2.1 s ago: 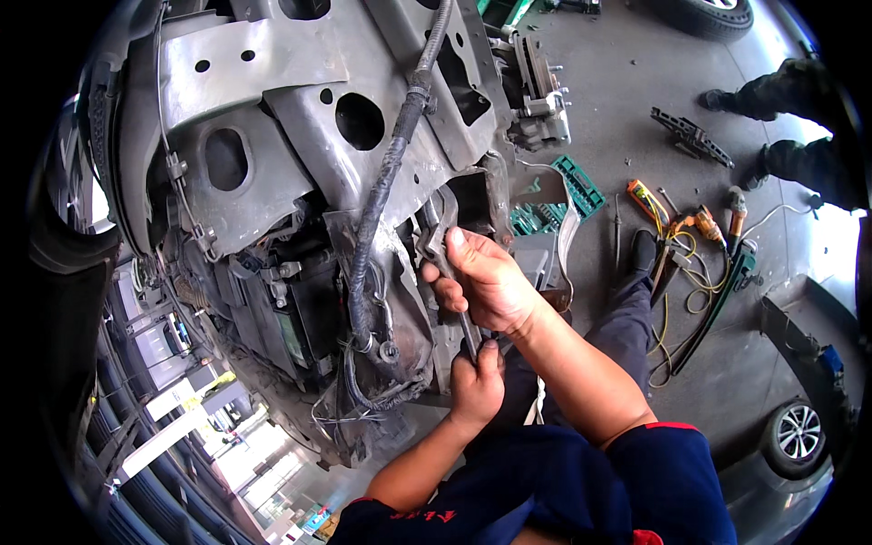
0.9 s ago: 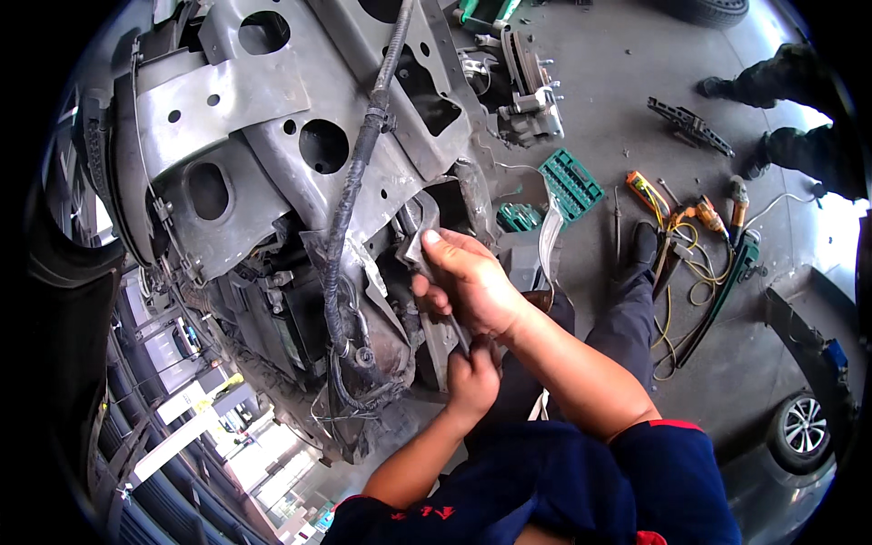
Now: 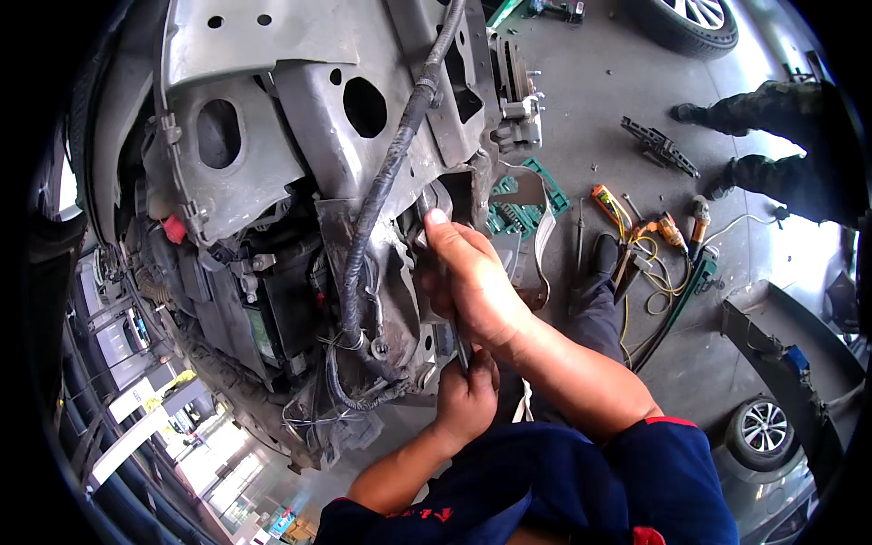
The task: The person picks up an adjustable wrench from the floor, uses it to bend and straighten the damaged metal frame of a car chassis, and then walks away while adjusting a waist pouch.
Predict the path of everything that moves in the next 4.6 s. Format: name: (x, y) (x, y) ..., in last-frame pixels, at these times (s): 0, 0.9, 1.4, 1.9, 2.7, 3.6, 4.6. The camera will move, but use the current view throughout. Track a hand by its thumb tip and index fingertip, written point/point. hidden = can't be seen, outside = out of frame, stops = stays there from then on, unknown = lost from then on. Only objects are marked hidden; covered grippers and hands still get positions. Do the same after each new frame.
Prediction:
silver adjustable wrench: (450, 297) (477, 278) (471, 274) (481, 274) (480, 279) (470, 270) (477, 263)
left hand: (484, 351)/(488, 380) (528, 327)/(531, 354) (510, 319)/(519, 344) (515, 314)/(521, 331) (514, 327)/(522, 353) (509, 317)/(514, 341) (511, 307)/(520, 336)
right hand: (435, 211)/(422, 251) (452, 211)/(440, 249) (466, 211)/(439, 232) (464, 207)/(440, 231) (473, 215)/(439, 229) (467, 215)/(448, 226) (470, 220)/(449, 225)

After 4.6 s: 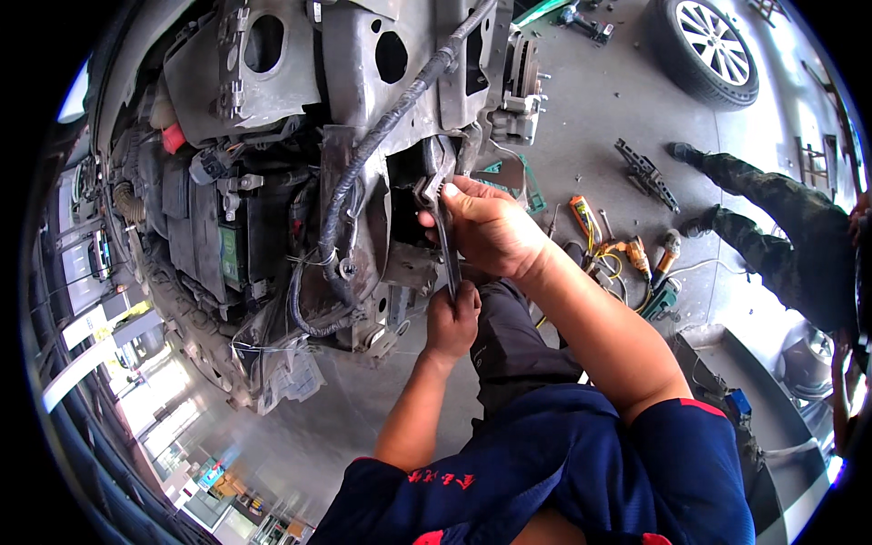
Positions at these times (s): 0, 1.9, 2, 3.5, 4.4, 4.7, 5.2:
silver adjustable wrench: (446, 232) (436, 239) (435, 243) (427, 243) (428, 248) (425, 257) (414, 258)
left hand: (468, 282)/(471, 312) (463, 290)/(459, 319) (462, 292)/(459, 322) (449, 299)/(441, 334) (455, 304)/(458, 320) (448, 312)/(442, 344) (431, 330)/(423, 365)
right hand: (449, 187)/(428, 189) (444, 181)/(409, 199) (444, 181)/(407, 199) (441, 186)/(410, 194) (432, 194)/(413, 194) (431, 197)/(413, 201) (426, 192)/(405, 197)

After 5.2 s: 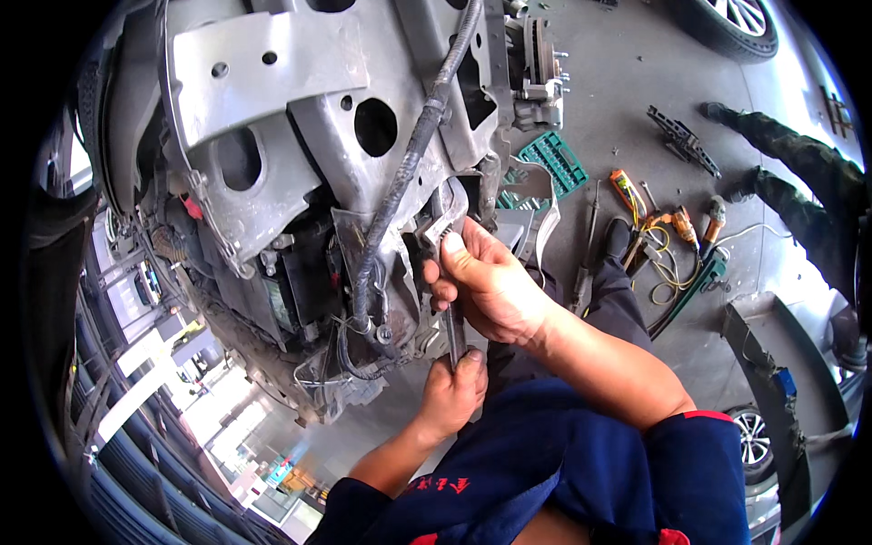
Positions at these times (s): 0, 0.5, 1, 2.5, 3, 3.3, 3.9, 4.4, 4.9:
silver adjustable wrench: (450, 290) (484, 269) (468, 286) (505, 275) (479, 273) (469, 265) (467, 268) (456, 287) (476, 269)
left hand: (476, 349)/(471, 382) (526, 312)/(526, 334) (501, 337)/(500, 372) (549, 319)/(552, 351) (504, 320)/(509, 344) (484, 311)/(486, 322) (489, 310)/(485, 338) (474, 349)/(470, 374) (507, 318)/(507, 342)
right hand: (449, 234)/(430, 238) (475, 223)/(454, 225) (453, 224)/(443, 232) (479, 209)/(465, 229) (468, 219)/(454, 236) (473, 212)/(448, 226) (472, 210)/(448, 210) (460, 222)/(435, 231) (471, 211)/(444, 220)

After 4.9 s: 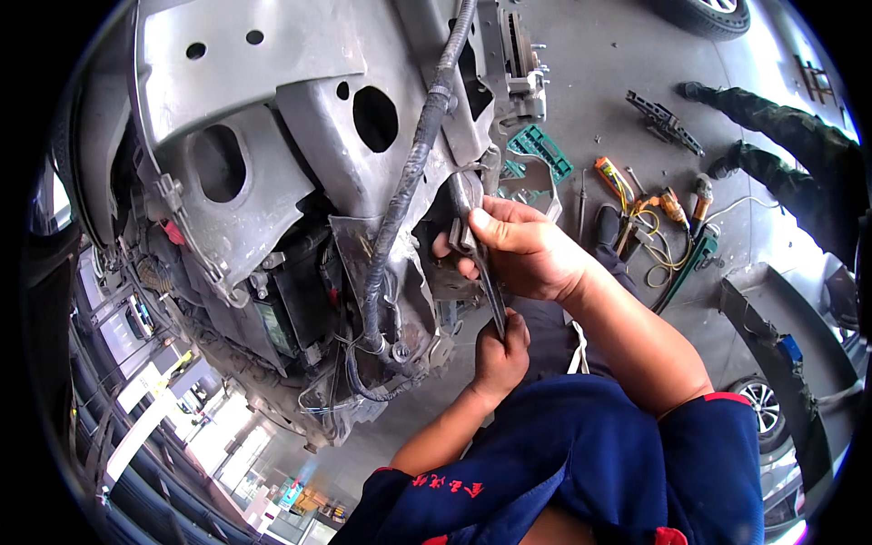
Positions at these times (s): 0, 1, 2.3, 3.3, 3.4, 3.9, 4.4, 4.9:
silver adjustable wrench: (484, 270) (471, 275) (462, 299) (518, 285) (530, 282) (523, 277) (528, 274) (514, 295)
left hand: (516, 317)/(519, 341) (502, 314)/(507, 340) (498, 350)/(500, 379) (571, 301)/(601, 317) (588, 294)/(611, 308) (584, 289)/(605, 304) (587, 280)/(610, 298) (562, 305)/(591, 319)
right hand: (479, 208)/(450, 221) (451, 213)/(436, 233) (448, 237)/(428, 255) (442, 200)/(445, 242) (424, 218)/(442, 245) (430, 210)/(443, 244) (435, 210)/(440, 238) (418, 224)/(425, 258)

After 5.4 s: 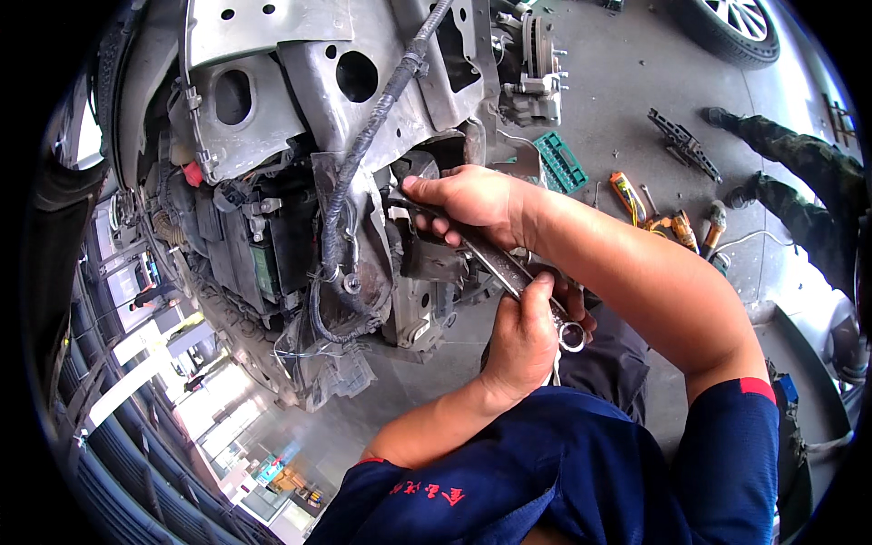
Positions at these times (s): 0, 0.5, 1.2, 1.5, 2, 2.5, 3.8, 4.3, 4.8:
silver adjustable wrench: (493, 256) (491, 250) (482, 254) (462, 270) (454, 279) (497, 251) (467, 297) (499, 281) (469, 285)
left hand: (545, 273)/(568, 292) (550, 265)/(573, 284) (537, 260)/(545, 297) (500, 282)/(502, 323) (498, 292)/(508, 331) (559, 244)/(574, 266) (521, 293)/(527, 325) (549, 274)/(568, 287) (522, 293)/(538, 318)
right hand: (407, 183)/(409, 209) (412, 178)/(402, 207) (432, 212)/(424, 240) (418, 230)/(408, 250) (421, 230)/(419, 259) (446, 198)/(461, 242) (421, 226)/(435, 272) (431, 220)/(449, 247) (416, 225)/(435, 259)

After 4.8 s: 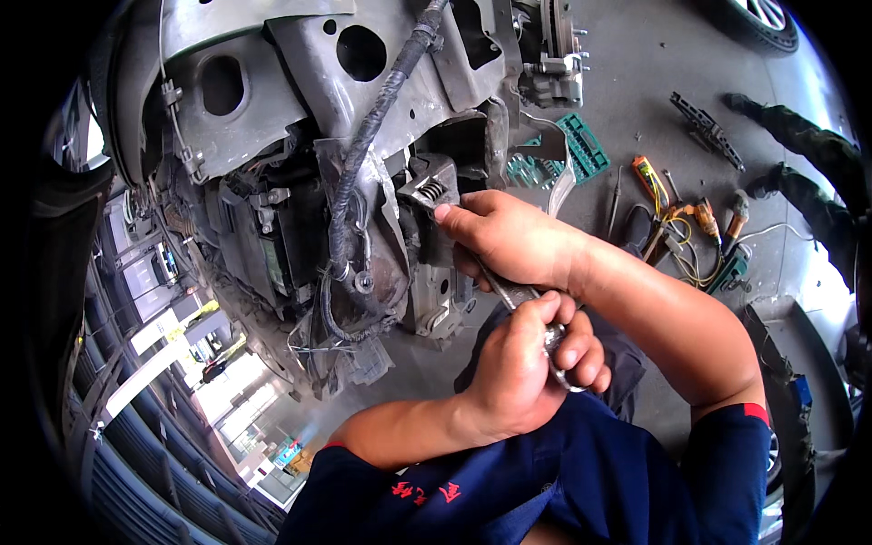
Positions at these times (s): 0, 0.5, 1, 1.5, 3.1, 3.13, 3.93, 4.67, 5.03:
silver adjustable wrench: (490, 277) (521, 298) (517, 298) (516, 283) (662, 262) (663, 264) (666, 271) (666, 271) hidden
left hand: (549, 290)/(566, 318) (572, 301)/(590, 325) (567, 312)/(583, 333) (565, 300)/(586, 322) (521, 196)/(510, 157) (522, 195)/(512, 156) (540, 163)/(540, 134) (507, 160)/(504, 126) (712, 248)/(714, 224)
right hand: (435, 214)/(455, 250) (453, 232)/(469, 272) (452, 235)/(470, 267) (450, 220)/(466, 251) (655, 291)/(666, 278) (652, 298)/(660, 287) (747, 405)/(754, 396) (716, 420)/(720, 410) (735, 404)/(731, 397)

